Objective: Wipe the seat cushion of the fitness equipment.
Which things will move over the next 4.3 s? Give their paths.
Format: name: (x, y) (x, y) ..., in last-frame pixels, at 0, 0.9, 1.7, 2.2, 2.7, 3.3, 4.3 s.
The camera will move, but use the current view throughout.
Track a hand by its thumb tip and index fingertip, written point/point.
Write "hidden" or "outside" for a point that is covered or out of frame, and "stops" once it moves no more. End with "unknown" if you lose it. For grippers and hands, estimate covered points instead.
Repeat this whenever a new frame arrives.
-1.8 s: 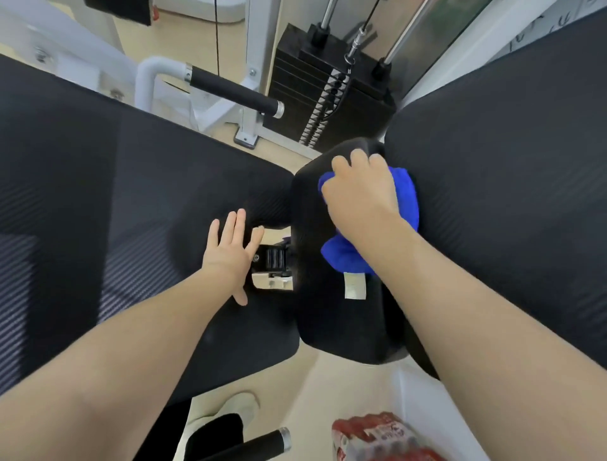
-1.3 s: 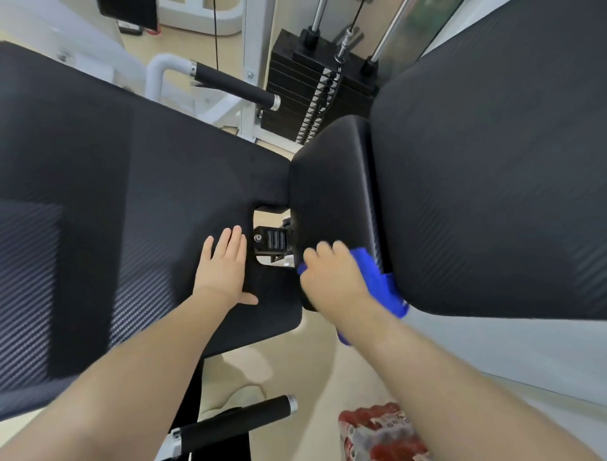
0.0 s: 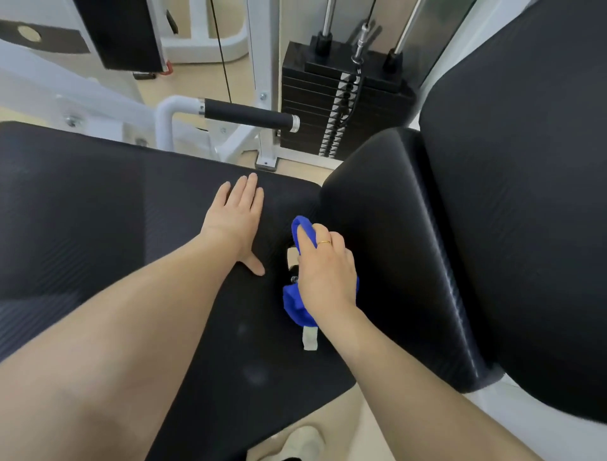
blue towel: (302, 285) (326, 224) (326, 315) (408, 409) (358, 385) (387, 401) (459, 396)
left hand: (264, 270)/(257, 182) (264, 268)/(256, 181) (261, 254)/(261, 200) (276, 302)/(289, 264) (469, 340)/(424, 247) (486, 361)/(414, 247) (465, 343)/(416, 239)
right hand: (302, 254)/(305, 218) (284, 209)/(280, 195) (329, 334)/(323, 316) (367, 418)/(365, 397) (395, 377)/(390, 356) (426, 393)/(422, 369) (518, 391)/(513, 373)

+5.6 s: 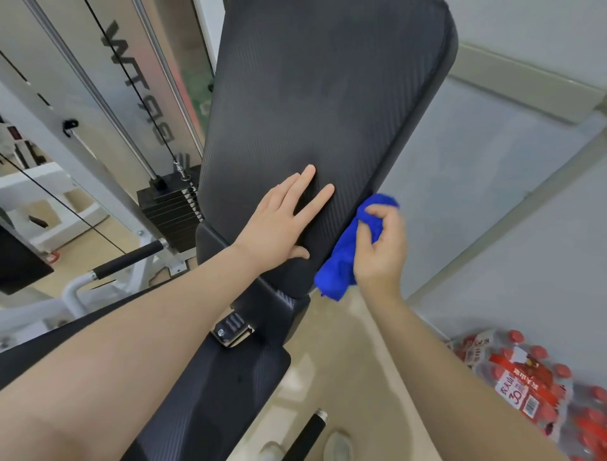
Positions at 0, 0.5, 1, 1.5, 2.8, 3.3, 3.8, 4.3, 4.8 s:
blue towel: (347, 252) (343, 260) (354, 228) (383, 187) (434, 114) (451, 73) (459, 79) (459, 61) (442, 45)
left hand: (301, 262)/(325, 187) (299, 261)/(321, 187) (300, 260)/(324, 187) (306, 255)/(325, 183) (363, 144)/(380, 35) (364, 143)/(382, 23) (377, 97)/outside (385, 95)/outside (383, 87)/outside
right hand: (367, 221)/(365, 208) (359, 232)/(359, 215) (355, 229)/(360, 208) (399, 176)/(402, 153) (455, 67)/(447, 43) outside outside outside outside

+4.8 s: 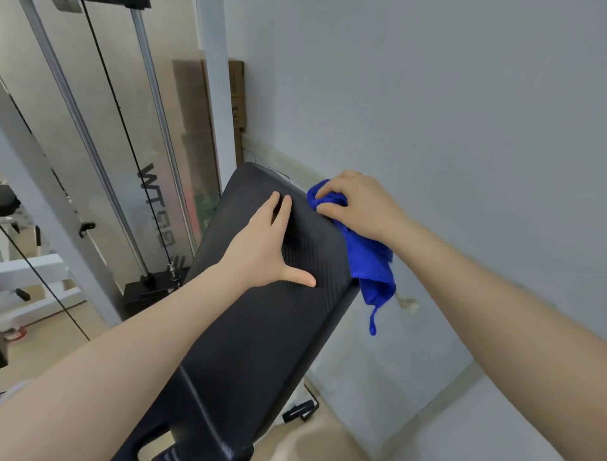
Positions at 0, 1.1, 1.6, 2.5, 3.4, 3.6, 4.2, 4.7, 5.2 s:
blue towel: (363, 252) (325, 208) (311, 200) (324, 197) (279, 170) (244, 177) (251, 193) (257, 194) (231, 218)
left hand: (318, 276)/(289, 194) (312, 238)/(261, 176) (314, 224)/(261, 175) (261, 211)/(262, 186) (236, 223)/(232, 211) (223, 241)/(217, 242) (208, 263)/(199, 258) (204, 284)/(190, 262) (194, 320)/(173, 283)
right hand: (319, 205)/(314, 194) (291, 178)/(274, 175) (283, 174)/(266, 172) (285, 171)/(274, 176) (238, 158)/(237, 168) (196, 217)/(199, 220) (201, 215)/(203, 217) (219, 207)/(221, 213) (197, 216)/(193, 223)

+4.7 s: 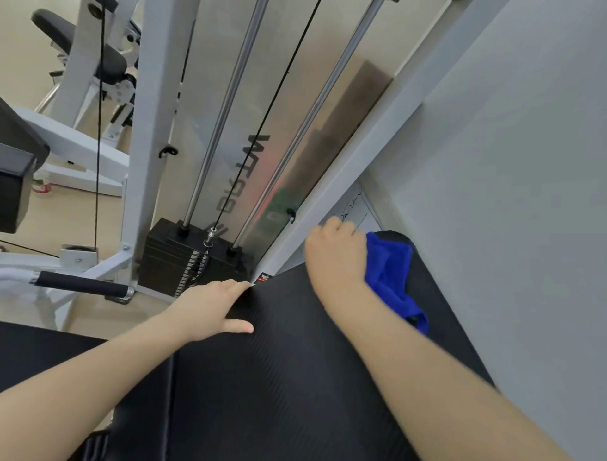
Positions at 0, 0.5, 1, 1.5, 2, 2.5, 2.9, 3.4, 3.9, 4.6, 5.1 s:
blue towel: (387, 274) (338, 275) (268, 297) (234, 319) (228, 315) (158, 344) (185, 342) (181, 365) (294, 299) (433, 423) (392, 425)
left hand: (260, 326)/(253, 277) (220, 350)/(223, 288) (185, 374)/(183, 323) (171, 390)/(168, 326) (135, 413)/(152, 349) (81, 407)/(94, 357) (103, 387)/(114, 341) (107, 408)/(124, 356) (160, 441)/(173, 356) outside/(229, 396) outside/(226, 358)
right hand: (334, 257)/(328, 260) (303, 247)/(293, 250) (216, 291)/(208, 296) (181, 311)/(177, 313) (179, 310)/(176, 312) (110, 349)/(108, 355) (156, 323)/(154, 325) (141, 352)/(140, 357) (256, 285)/(249, 284) (369, 397)/(358, 399) (348, 399)/(334, 404)

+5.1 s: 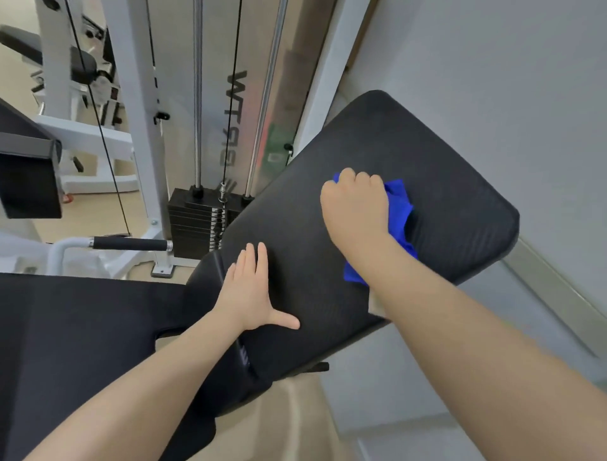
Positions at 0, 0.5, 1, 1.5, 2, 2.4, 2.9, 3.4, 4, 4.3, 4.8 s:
blue towel: (394, 219) (301, 281) (384, 235) (420, 259) (452, 276) (470, 292) (360, 361) (358, 357) (361, 338) (380, 329) (313, 371)
left hand: (304, 321)/(259, 238) (243, 318)/(237, 247) (303, 277)/(292, 192) (338, 303)/(344, 213) (355, 340)/(377, 241) (358, 324)/(377, 236) (348, 326)/(370, 241) (345, 322)/(369, 243) (337, 319)/(332, 249) (288, 330)/(296, 282) (197, 354)/(217, 314)
right hand: (358, 220)/(344, 212) (256, 278)/(251, 268) (335, 222)/(325, 222) (374, 238)/(367, 242) (480, 234)/(469, 220) (488, 241)/(482, 225) (398, 327)/(397, 313) (403, 320)/(403, 311) (404, 315)/(406, 306) (399, 298)/(402, 289) (259, 385)/(252, 363)

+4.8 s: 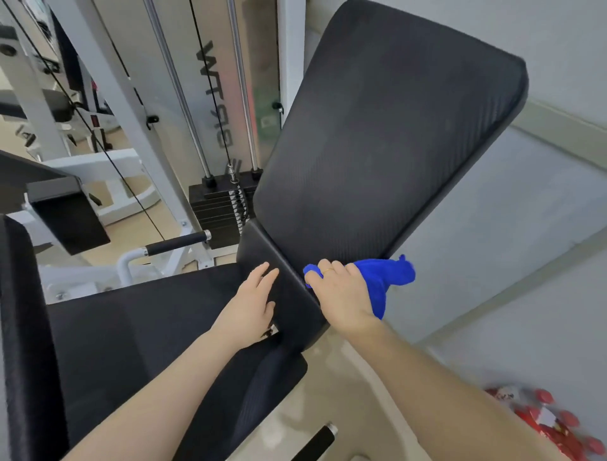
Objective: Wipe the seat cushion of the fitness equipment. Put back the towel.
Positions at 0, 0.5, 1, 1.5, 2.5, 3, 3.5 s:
blue towel: (375, 280) (328, 258) (321, 242) (299, 267) outside outside outside
left hand: (275, 296)/(277, 262) (323, 215)/(334, 216) (321, 138)/(317, 188) (329, 243)/(284, 245) outside outside (586, 455)/(587, 460)
right hand: (333, 305)/(321, 291) (369, 210)/(354, 179) (436, 202)/(425, 213) (479, 167)/(474, 198) outside outside outside

